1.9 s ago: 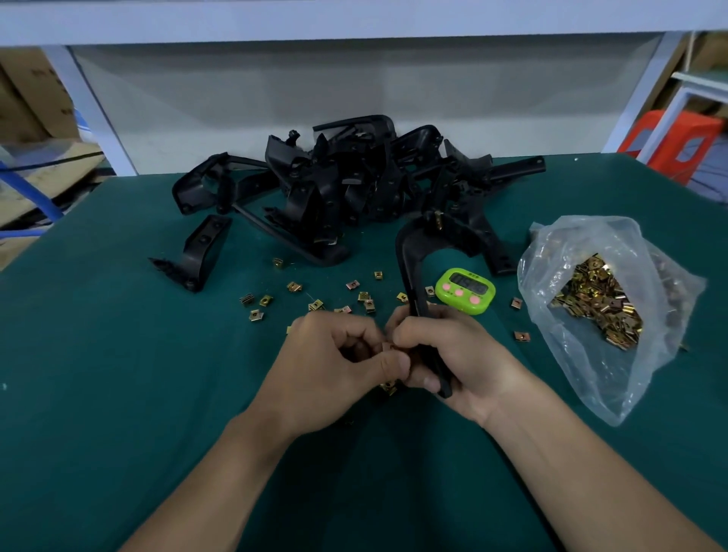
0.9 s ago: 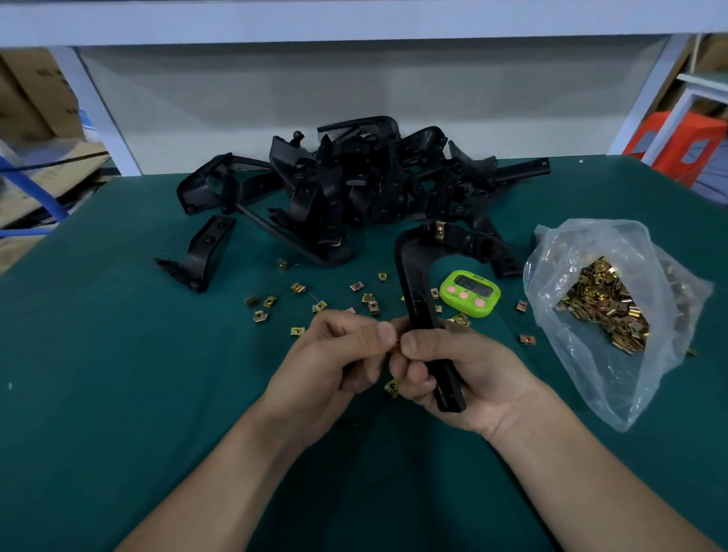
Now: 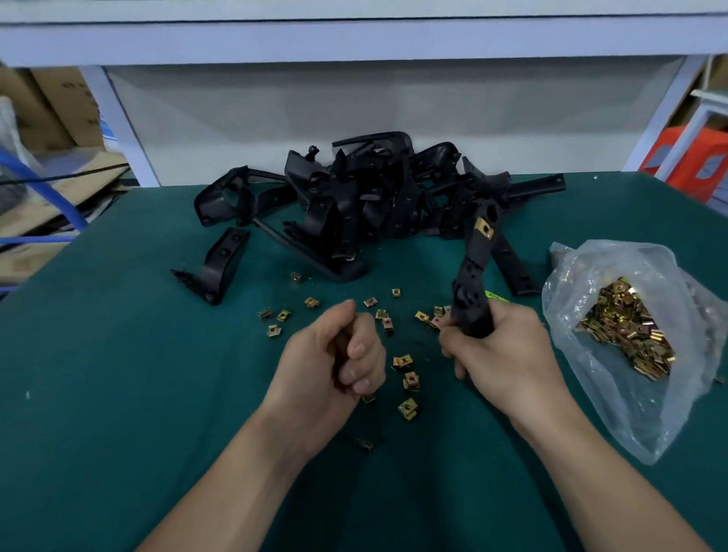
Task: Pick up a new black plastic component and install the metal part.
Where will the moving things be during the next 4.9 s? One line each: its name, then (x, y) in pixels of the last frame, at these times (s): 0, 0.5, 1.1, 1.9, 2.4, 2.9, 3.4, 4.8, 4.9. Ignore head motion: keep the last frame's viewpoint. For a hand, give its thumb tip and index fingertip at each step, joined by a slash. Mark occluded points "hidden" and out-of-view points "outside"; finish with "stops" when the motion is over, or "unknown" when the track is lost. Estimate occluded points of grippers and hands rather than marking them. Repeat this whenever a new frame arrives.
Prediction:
black plastic angled bracket: (470, 287) (442, 248) (423, 282) (402, 291) (450, 277) (436, 305) (426, 306) stops
left hand: (358, 305)/(352, 356) (362, 342)/(352, 346) (352, 322)/(367, 322) (349, 323)/(366, 325) (402, 345)/(407, 304) (359, 312)/(373, 319) (366, 317)/(366, 308) (366, 320)/(365, 299) (373, 326)/(366, 300)
right hand: (446, 330)/(450, 331) (462, 291)/(464, 290) (446, 312)/(456, 313) (420, 316)/(429, 325) (396, 325)/(400, 314) (446, 343)/(454, 350) (439, 338)/(442, 333) stops

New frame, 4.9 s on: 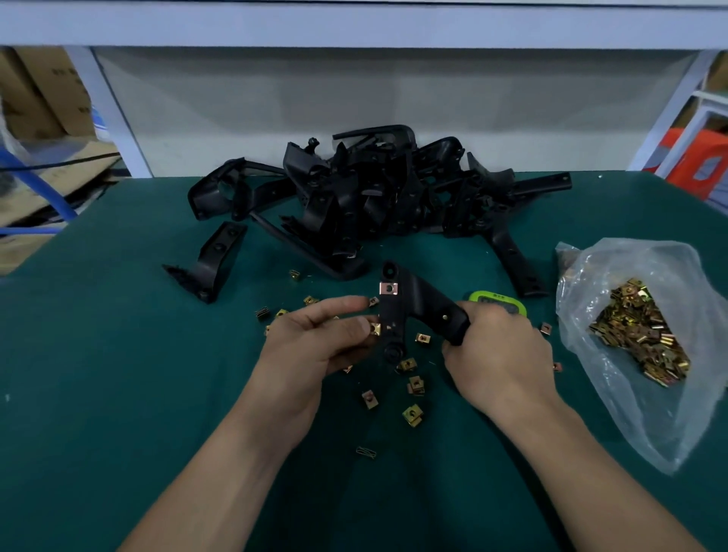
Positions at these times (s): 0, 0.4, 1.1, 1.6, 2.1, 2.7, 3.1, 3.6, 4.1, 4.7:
black plastic angled bracket: (428, 304) (422, 311) (425, 311) (417, 315) (425, 310) (416, 312) (414, 312) (399, 307) (407, 308) (423, 295)
small brass clip nut: (374, 328) (365, 326) (374, 331) hidden hidden hidden hidden (347, 330) (355, 329) (381, 299)
left hand: (377, 329)/(371, 301) (359, 322)/(353, 303) (369, 328)/(365, 307) (373, 344)/(366, 304) (379, 330)/(373, 306) (398, 330)/(374, 294) (391, 328)/(379, 296) (366, 325)/(375, 299) (378, 322)/(360, 365) (312, 304)/(313, 330)
right hand: (445, 338)/(446, 333) (440, 342)/(444, 340) (450, 341)/(451, 338) (454, 347)/(451, 344) (444, 339)/(445, 337) (456, 344)/(452, 342) (454, 349)/(450, 346) (407, 328)/(421, 333) (413, 327)/(424, 341) (421, 317)/(436, 343)

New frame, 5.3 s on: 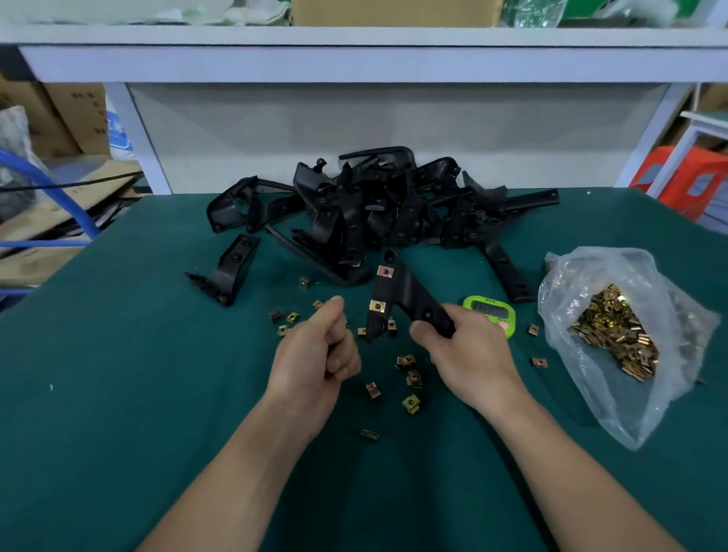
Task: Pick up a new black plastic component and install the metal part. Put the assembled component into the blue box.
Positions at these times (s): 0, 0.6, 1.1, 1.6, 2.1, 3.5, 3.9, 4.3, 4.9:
black plastic angled bracket: (415, 299) (485, 391) hidden hidden hidden hidden hidden hidden hidden
black plastic angled bracket: (322, 267) (322, 267) (322, 267) hidden hidden (308, 246) (312, 269) (338, 267) (417, 302)
small brass clip nut: (378, 306) (553, 414) outside hidden hidden hidden hidden hidden hidden
left hand: (340, 302)/(324, 343) (430, 363)/(440, 381) outside unknown
right hand: (414, 320)/(431, 343) (463, 394)/(471, 390) outside unknown

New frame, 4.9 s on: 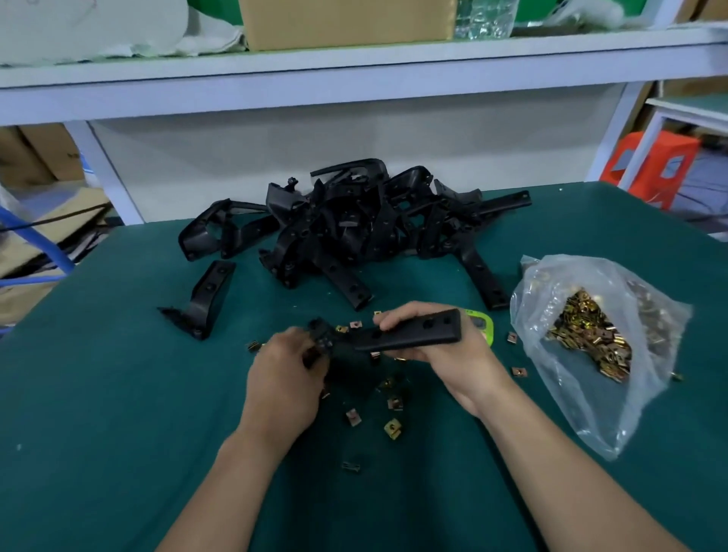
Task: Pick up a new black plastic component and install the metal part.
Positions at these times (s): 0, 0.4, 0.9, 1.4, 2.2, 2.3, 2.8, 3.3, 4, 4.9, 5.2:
black plastic angled bracket: (381, 336) (359, 347) (337, 349) (337, 349) (337, 349) (337, 349) (337, 349) (337, 349) (357, 345) (365, 353) (366, 355)
small brass clip nut: hidden hidden (351, 355) (351, 360) (358, 364) (364, 360) (376, 390) hidden hidden hidden (331, 342)
left hand: (316, 358)/(318, 359) (298, 344)/(298, 315) (344, 362)/(344, 340) (352, 367)/(345, 337) (355, 358)/(357, 340) (374, 383)/(372, 375) (395, 395)/(355, 428) (278, 327)/(293, 320) (276, 335)/(276, 309) (323, 346)/(332, 336) (327, 341)/(335, 346)
right hand: (400, 330)/(383, 326) (417, 309)/(414, 330) (351, 362)/(349, 353) (347, 366)/(353, 362) (360, 374)/(365, 370) (363, 374)/(367, 370) (374, 405)/(375, 394) (406, 350)/(393, 334) (415, 356)/(401, 310) (405, 360)/(396, 331) (405, 358)/(395, 327)

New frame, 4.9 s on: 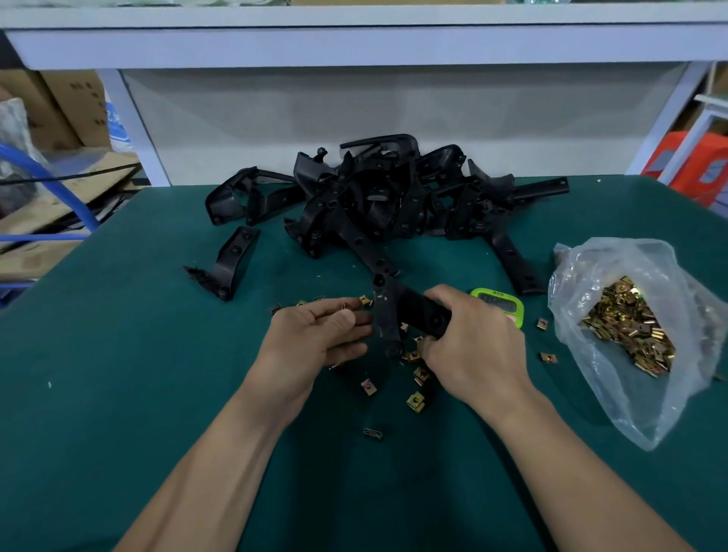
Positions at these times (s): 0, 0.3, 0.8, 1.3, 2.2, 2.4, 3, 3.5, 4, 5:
black plastic angled bracket: (412, 307) (415, 308) (408, 322) (405, 320) (392, 312) (395, 316) (428, 307) (438, 296) (449, 285) (469, 271)
small brass clip nut: hidden (359, 308) (362, 316) (360, 312) (350, 315) (354, 309) (392, 283) (403, 272) (417, 262) (433, 252)
left hand: (349, 314)/(359, 304) (356, 307)/(363, 314) (354, 313)/(367, 321) (352, 313)/(363, 323) (371, 310)/(369, 338) (368, 302)/(366, 333) (367, 341)/(373, 356) (379, 350)/(385, 328) (393, 346)/(397, 340) (375, 330)/(389, 294)
right hand: (431, 335)/(423, 306) (430, 334)/(423, 301) (422, 343)/(404, 306) (420, 338)/(404, 295) (420, 341)/(397, 305) (416, 337)/(399, 303) (449, 331)/(436, 308) (452, 326)/(442, 302) (453, 321)/(446, 295) (453, 311)/(458, 290)

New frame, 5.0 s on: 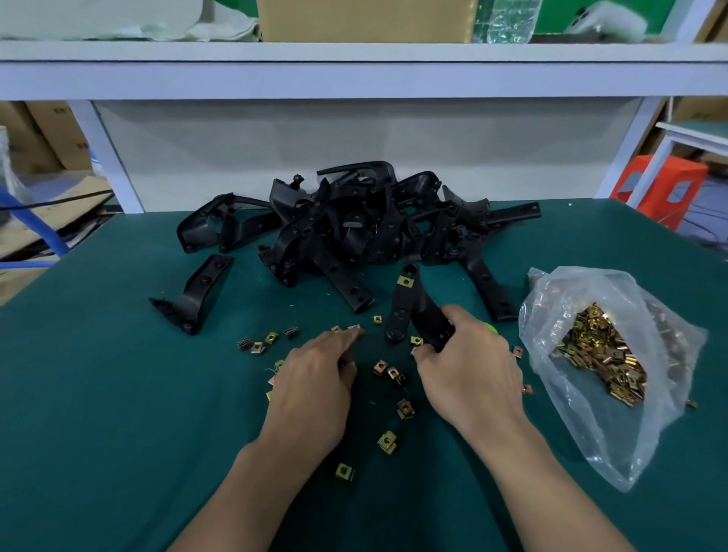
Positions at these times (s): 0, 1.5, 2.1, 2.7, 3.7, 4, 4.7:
black plastic angled bracket: (424, 314) (403, 326) (405, 326) (399, 330) (412, 324) (408, 327) (404, 331)
small brass clip nut: (405, 281) (372, 305) (370, 312) (364, 320) (381, 309) (375, 312) (370, 317)
left hand: (347, 363)/(362, 325) (355, 353)/(356, 337) (349, 346)/(362, 353) (355, 354)/(362, 367) (354, 360)/(364, 350) (361, 358)/(362, 345) (352, 351)/(353, 359)
right hand: (427, 342)/(431, 320) (413, 357)/(407, 331) (420, 353)/(409, 326) (417, 361)/(402, 326) (428, 353)/(419, 333) (425, 357)/(416, 336) (417, 360)/(400, 325)

